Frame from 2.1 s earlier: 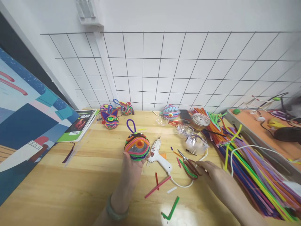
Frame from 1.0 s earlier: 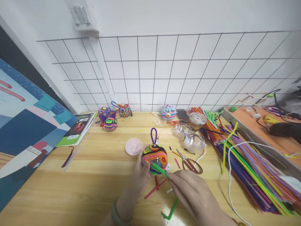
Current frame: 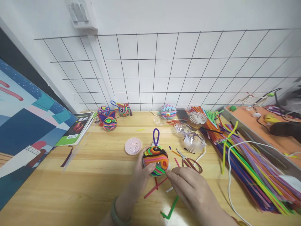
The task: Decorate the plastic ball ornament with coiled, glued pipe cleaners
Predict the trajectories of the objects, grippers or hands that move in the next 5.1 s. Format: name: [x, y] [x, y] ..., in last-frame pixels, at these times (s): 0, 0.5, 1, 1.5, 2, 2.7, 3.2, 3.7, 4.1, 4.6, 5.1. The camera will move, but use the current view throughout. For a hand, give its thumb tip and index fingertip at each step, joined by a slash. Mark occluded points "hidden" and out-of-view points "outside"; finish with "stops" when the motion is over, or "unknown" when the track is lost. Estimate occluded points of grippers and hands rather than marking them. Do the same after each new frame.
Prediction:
multicolored pipe cleaner ball ornament with purple loop: [156, 161] [157, 165] [158, 166] [158, 169] [157, 166] [158, 167] [157, 166] [157, 165] [156, 164] [156, 163] [150, 162]
short curved green pipe cleaner: [161, 169] [160, 172] [158, 174] [158, 175] [158, 171] stops
left hand: [156, 163]/[153, 149] [155, 161]/[158, 153] [156, 162]/[161, 157] [155, 162]/[162, 161] [152, 158]/[162, 161] [153, 158]/[165, 166] [152, 157]/[163, 163] [151, 158]/[162, 161] [151, 159]/[160, 157] [149, 158]/[160, 156] [144, 169]/[148, 153]
right hand: [176, 179]/[166, 173] [174, 182]/[160, 173] [174, 184]/[160, 174] [171, 183]/[160, 178] [174, 176]/[161, 174] [175, 177]/[159, 175] [166, 177]/[160, 174] [170, 178]/[158, 173] [172, 178]/[160, 172] [170, 179]/[159, 173] [174, 182]/[159, 174]

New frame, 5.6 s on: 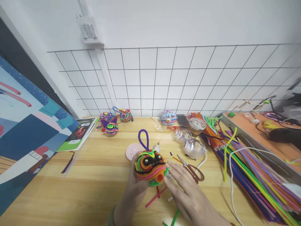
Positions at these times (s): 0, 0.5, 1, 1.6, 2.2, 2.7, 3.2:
multicolored pipe cleaner ball ornament with purple loop: [150, 167] [151, 166] [152, 166] [154, 166] [140, 154] [135, 152] [137, 152]
short curved green pipe cleaner: [165, 175] [164, 172] [164, 171] [159, 188] [164, 206] stops
white hot glue gun: [157, 149] [157, 149] [157, 149] [157, 149] [157, 149] [157, 162] [156, 160]
left hand: [147, 182]/[142, 154] [148, 183]/[142, 154] [147, 181]/[144, 153] [150, 176]/[149, 153] [128, 153]/[136, 147] [124, 151]/[130, 145] [134, 155]/[132, 144]
right hand: [175, 188]/[161, 178] [174, 191]/[161, 178] [175, 191]/[161, 177] [179, 199]/[165, 190] [183, 196]/[175, 191] [170, 173]/[166, 169] [168, 169]/[160, 162]

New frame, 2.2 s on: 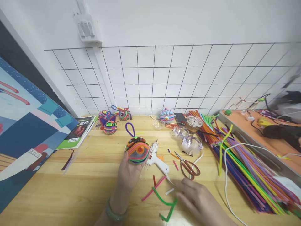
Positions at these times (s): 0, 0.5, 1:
left hand: [126, 149]/[134, 144] [122, 147]/[128, 142] [131, 151]/[130, 140]
right hand: [179, 190]/[171, 185] [166, 168]/[163, 165] [165, 165]/[158, 159]

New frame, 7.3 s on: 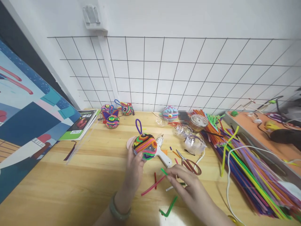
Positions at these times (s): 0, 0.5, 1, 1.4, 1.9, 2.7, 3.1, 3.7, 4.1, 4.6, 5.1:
multicolored pipe cleaner ball ornament with purple loop: [145, 147] [154, 151] [155, 152] [155, 153] [155, 153] [153, 156] [153, 156] [154, 157] [154, 157] [155, 157] [156, 159]
short curved green pipe cleaner: [167, 174] [159, 159] [158, 159] [158, 160] [158, 161] [158, 162] [157, 162] [157, 162] [157, 162] [157, 161] [160, 164]
left hand: [142, 150]/[138, 138] [150, 154]/[143, 139] [152, 155]/[147, 141] [152, 155]/[148, 141] [154, 156]/[148, 142] [151, 155]/[148, 144] [150, 154]/[147, 144] [150, 152]/[147, 143] [150, 153]/[149, 144] [150, 153]/[150, 145] [150, 154]/[154, 148]
right hand: [169, 176]/[165, 177] [165, 166]/[159, 160] [166, 164]/[158, 159] [167, 166]/[158, 160] [166, 169]/[158, 161] [166, 168]/[158, 162] [165, 169]/[156, 162] [166, 169]/[157, 161] [166, 170]/[157, 161] [166, 170]/[156, 161] [166, 174]/[156, 164]

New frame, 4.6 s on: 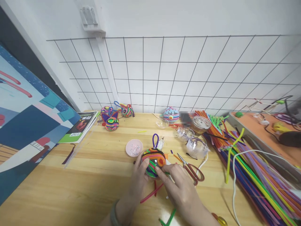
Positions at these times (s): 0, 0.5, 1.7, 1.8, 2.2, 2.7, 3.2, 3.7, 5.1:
left hand: [149, 158]/[149, 149] [149, 159]/[153, 153] [150, 160]/[155, 151] [150, 160]/[155, 151] [151, 160]/[151, 148] [152, 160]/[151, 149] [153, 161]/[152, 149] [149, 158]/[157, 150] [152, 158]/[158, 158]
right hand: [165, 177]/[155, 168] [165, 182]/[155, 171] [167, 181]/[155, 171] [167, 180]/[155, 171] [165, 179]/[157, 170] [166, 180]/[157, 169] [165, 180]/[157, 169] [167, 180]/[158, 170] [167, 179]/[159, 173]

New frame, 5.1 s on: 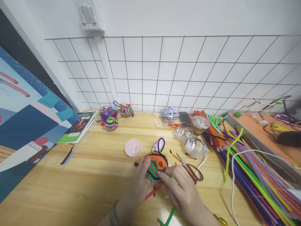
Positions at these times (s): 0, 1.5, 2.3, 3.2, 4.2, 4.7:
multicolored pipe cleaner ball ornament with purple loop: [156, 166] [133, 153] [132, 150] [135, 153] stops
short curved green pipe cleaner: [158, 171] [130, 161] [131, 151] [138, 152] stops
white hot glue gun: [158, 146] [158, 146] [168, 148] [157, 176] [159, 174] [159, 174]
left hand: [151, 158]/[157, 158] [126, 148]/[138, 147] [124, 147]/[134, 145] [131, 148]/[134, 146] [133, 149]/[135, 147] [133, 149]/[135, 146]
right hand: [166, 179]/[158, 174] [180, 167]/[179, 168] [170, 157]/[168, 151] [162, 188]/[158, 190] [163, 187]/[161, 190] [164, 187]/[161, 189]

